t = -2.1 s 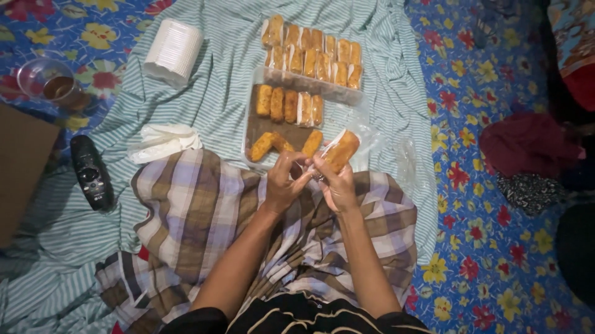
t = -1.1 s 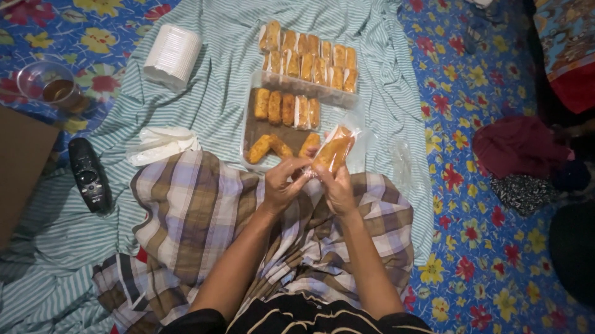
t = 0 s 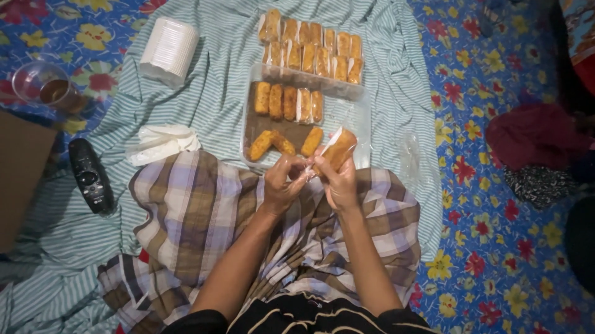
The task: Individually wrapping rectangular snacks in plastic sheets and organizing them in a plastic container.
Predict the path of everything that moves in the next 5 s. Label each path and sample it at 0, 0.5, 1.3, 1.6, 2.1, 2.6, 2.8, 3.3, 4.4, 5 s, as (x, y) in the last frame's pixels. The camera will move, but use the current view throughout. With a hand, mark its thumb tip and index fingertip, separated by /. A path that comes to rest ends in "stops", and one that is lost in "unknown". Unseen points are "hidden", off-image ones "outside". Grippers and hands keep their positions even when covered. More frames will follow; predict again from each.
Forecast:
breaded snack in clear plastic wrapper: (337, 149) (337, 152) (356, 158) (343, 162) (333, 163) (326, 171) (327, 173) (329, 175) (307, 186) (299, 165)
left hand: (315, 170)/(306, 165) (315, 171)/(305, 165) (302, 161)/(294, 162) (287, 147)/(281, 139) (287, 148)/(282, 137) (288, 150)/(286, 155) (286, 148)/(287, 157) (308, 156)/(301, 150) (307, 167)/(305, 165) (289, 146)/(286, 144)
right hand: (315, 158)/(330, 144) (312, 164)/(329, 151) (343, 158)/(347, 151) (331, 165)/(334, 158) (325, 171)/(325, 162) (322, 177)/(320, 171) (324, 178)/(322, 173) (323, 177)/(321, 173) (306, 191)/(298, 185) (328, 166)/(311, 158)

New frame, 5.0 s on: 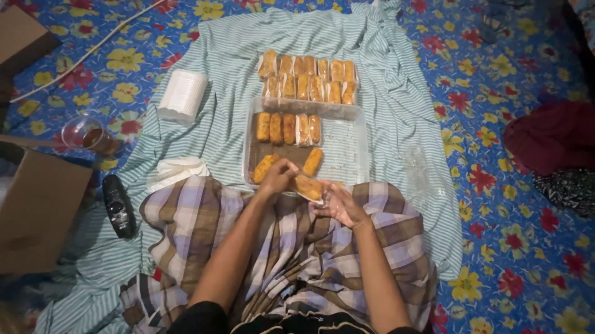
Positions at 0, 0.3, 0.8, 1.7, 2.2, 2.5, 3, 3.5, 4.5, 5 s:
left hand: (299, 171)/(297, 170) (294, 169)/(292, 169) (297, 173)/(294, 173) (299, 173)/(295, 179) (298, 175)/(293, 179) (296, 176)/(291, 180) (294, 178)/(288, 181) (295, 179)/(294, 175) (304, 172)/(300, 169) (298, 178)/(297, 171)
right hand: (333, 186)/(319, 180) (328, 190)/(324, 182) (323, 192)/(324, 186) (328, 184)/(328, 186) (328, 186)/(331, 190) (324, 185)/(329, 189) (323, 191)/(329, 194) (323, 192)/(329, 196) (326, 186)/(334, 191) (325, 192)/(332, 195)

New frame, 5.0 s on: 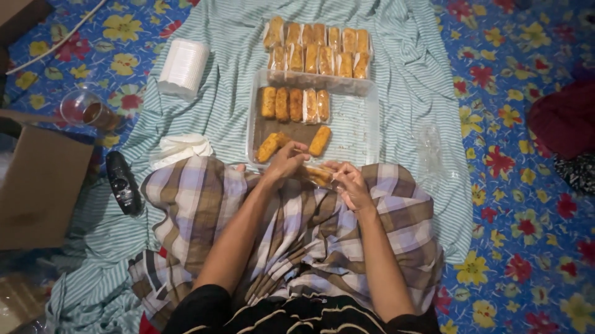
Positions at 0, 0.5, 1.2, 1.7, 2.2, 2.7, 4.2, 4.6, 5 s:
breaded snack in clear plastic wrapper: (317, 174) (318, 176) (326, 167) (326, 163) (325, 164) (323, 166) (315, 155) (323, 171) (321, 175)
left hand: (305, 156)/(305, 149) (300, 158)/(307, 155) (320, 178)/(323, 147) (323, 176)/(322, 148) (320, 172)/(319, 148) (321, 176)/(317, 150) (316, 162)/(312, 136) (320, 175)/(320, 152) (323, 185)/(327, 160)
right hand: (333, 173)/(340, 176) (337, 172)/(343, 177) (352, 165)/(353, 170) (354, 163)/(353, 168) (357, 161)/(353, 173) (355, 161)/(353, 172) (364, 156)/(352, 163) (337, 170)/(332, 160) (319, 186)/(316, 169)

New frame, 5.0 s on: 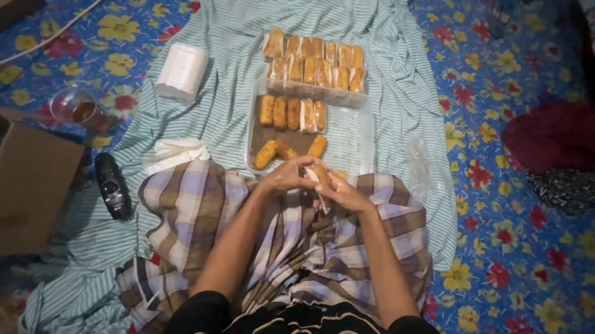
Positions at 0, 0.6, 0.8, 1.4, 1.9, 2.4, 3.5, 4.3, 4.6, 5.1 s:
breaded snack in clear plastic wrapper: (319, 180) (322, 188) (331, 177) (348, 165) (351, 165) (349, 166) (347, 169) stops
left hand: (322, 189)/(325, 165) (316, 170)/(312, 154) (309, 154)/(302, 146) (311, 156)/(314, 148) (320, 163)/(317, 157) (307, 161)/(305, 161) (298, 173)/(297, 170) stops
right hand: (317, 190)/(313, 174) (314, 191)/(313, 186) (330, 174)/(325, 171) (342, 184)/(348, 158) (339, 179)/(349, 155) (338, 181)/(346, 157) (337, 185)/(345, 160) stops

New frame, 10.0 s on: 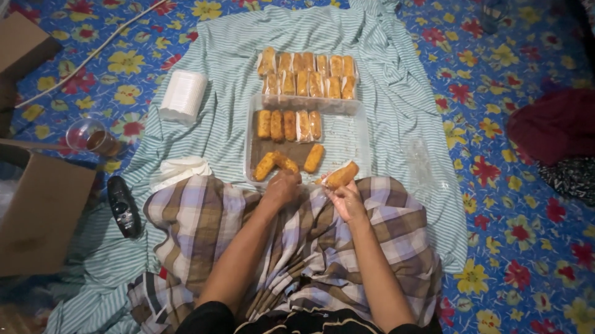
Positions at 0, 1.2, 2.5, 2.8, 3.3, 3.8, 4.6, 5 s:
left hand: (298, 190)/(298, 185) (298, 190)/(298, 184) (297, 190)/(298, 185) (298, 191)/(298, 185) (299, 191)/(299, 185) (298, 192)/(298, 185) (298, 191)/(299, 185) (297, 175)/(297, 175)

